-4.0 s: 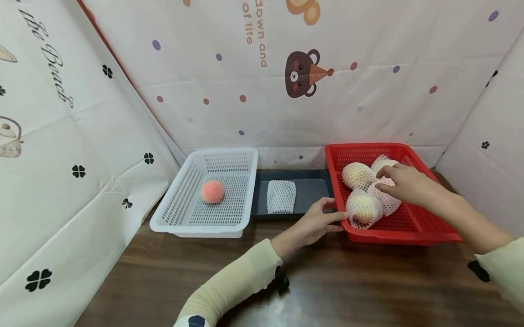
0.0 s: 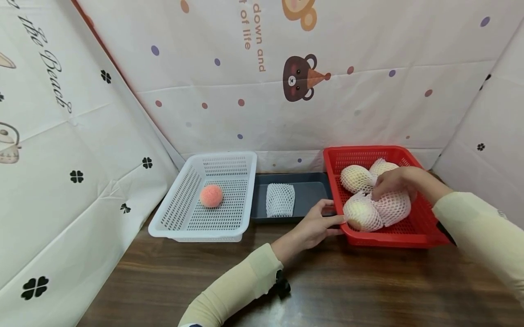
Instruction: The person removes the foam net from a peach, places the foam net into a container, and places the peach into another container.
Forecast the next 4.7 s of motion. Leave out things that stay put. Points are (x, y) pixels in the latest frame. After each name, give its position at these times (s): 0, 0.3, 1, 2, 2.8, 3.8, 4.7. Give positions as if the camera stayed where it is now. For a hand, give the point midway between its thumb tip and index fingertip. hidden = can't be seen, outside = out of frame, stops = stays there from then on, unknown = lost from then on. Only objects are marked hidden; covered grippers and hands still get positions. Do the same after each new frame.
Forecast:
pink and yellow peach: hidden hidden (401, 178) (377, 178) (316, 200) (297, 245) (307, 243)
white foam net: hidden hidden (401, 181) (379, 183) (316, 205) (296, 248) (308, 242)
left hand: (346, 211) (346, 211) (347, 211) (336, 206) (291, 211) (281, 222) (281, 229)

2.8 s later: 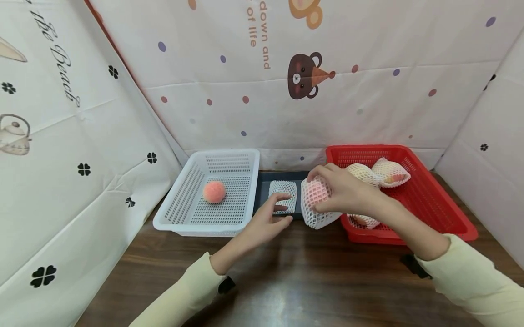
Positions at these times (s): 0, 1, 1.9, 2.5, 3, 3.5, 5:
pink and yellow peach: (319, 196) (299, 241) (309, 238) (309, 238) (308, 240) (307, 241) (298, 191)
white foam net: (319, 202) (298, 244) (310, 238) (310, 238) (308, 240) (306, 242) (294, 195)
left hand: (294, 207) (284, 218) (284, 225) (281, 228) (281, 230) (282, 230) (282, 208)
right hand: (314, 197) (292, 239) (328, 247) (323, 246) (311, 238) (301, 237) (294, 187)

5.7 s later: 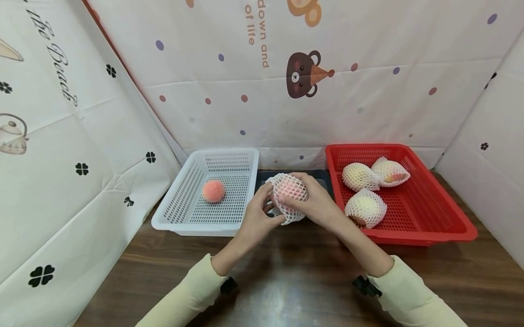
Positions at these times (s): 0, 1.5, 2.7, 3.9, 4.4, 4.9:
pink and yellow peach: (290, 195) (254, 197) (238, 194) (233, 191) stops
white foam net: (287, 197) (300, 184) (277, 167) (266, 188) stops
left hand: (284, 199) (256, 201) (242, 197) (237, 195) stops
right hand: (287, 187) (312, 174) (282, 163) (267, 191) (284, 193) (294, 197)

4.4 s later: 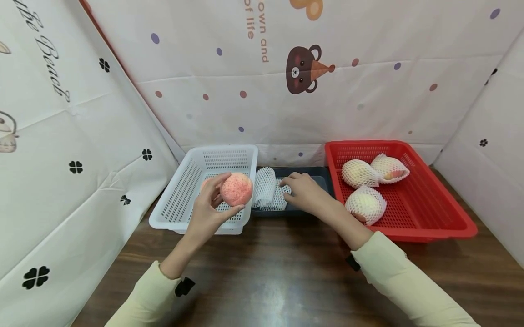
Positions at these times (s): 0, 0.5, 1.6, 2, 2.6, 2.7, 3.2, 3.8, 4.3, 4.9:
pink and yellow peach: (236, 189) (233, 189) (220, 193) (219, 201) (219, 205) (219, 205) (228, 217) stops
left hand: (238, 192) (235, 192) (223, 195) (222, 204) (222, 205) (223, 202) (238, 197) (266, 213) (280, 216) (314, 211)
right hand: (284, 191) (294, 195) (298, 199) (297, 200) (298, 202) (300, 202) (322, 199) (361, 200) (365, 198) (366, 198)

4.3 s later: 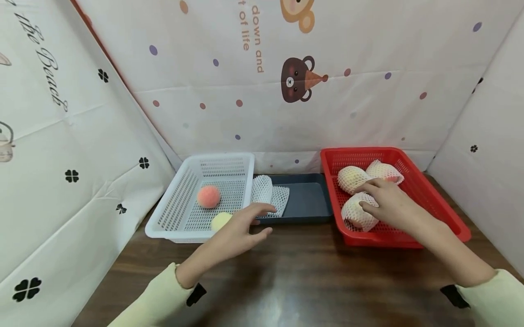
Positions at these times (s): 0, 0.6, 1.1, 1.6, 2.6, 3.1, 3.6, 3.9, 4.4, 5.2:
yellowish peach in foam net: (360, 212) (360, 212) (360, 212) (357, 211) (359, 212) (369, 190) (376, 172) (365, 181) (340, 201) (301, 231)
left hand: (276, 222) (310, 216) (336, 212) (343, 209) (343, 210) (343, 210) (331, 205) (314, 202) (292, 204) (275, 211)
right hand: (360, 203) (362, 203) (361, 207) (357, 208) (352, 214) (364, 188) (373, 167) (365, 176) (341, 198) (298, 227)

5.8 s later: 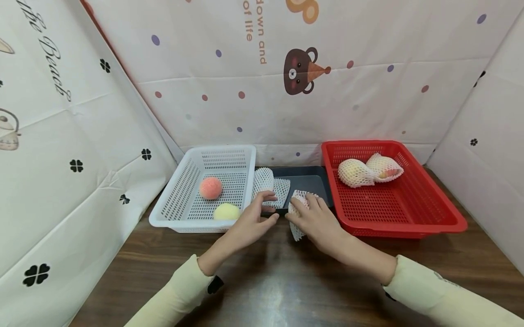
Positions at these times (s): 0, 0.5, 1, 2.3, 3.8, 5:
yellowish peach in foam net: (302, 216) (300, 227) (303, 225) (303, 224) (299, 230) (299, 233)
left hand: (279, 205) (280, 207) (280, 209) (273, 217) (284, 244) (281, 237)
right hand: (298, 222) (293, 239) (301, 228) (335, 217) (292, 224) (294, 229)

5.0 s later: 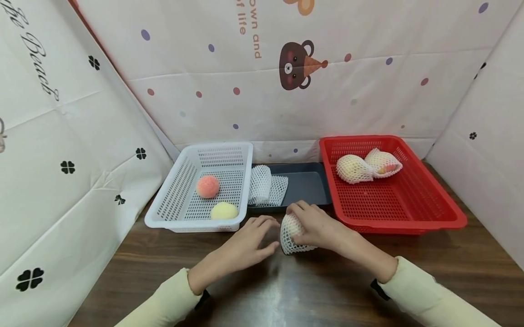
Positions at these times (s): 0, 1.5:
yellowish peach in foam net: (297, 233) (288, 212)
left hand: (280, 237) (271, 226)
right hand: (293, 228) (289, 204)

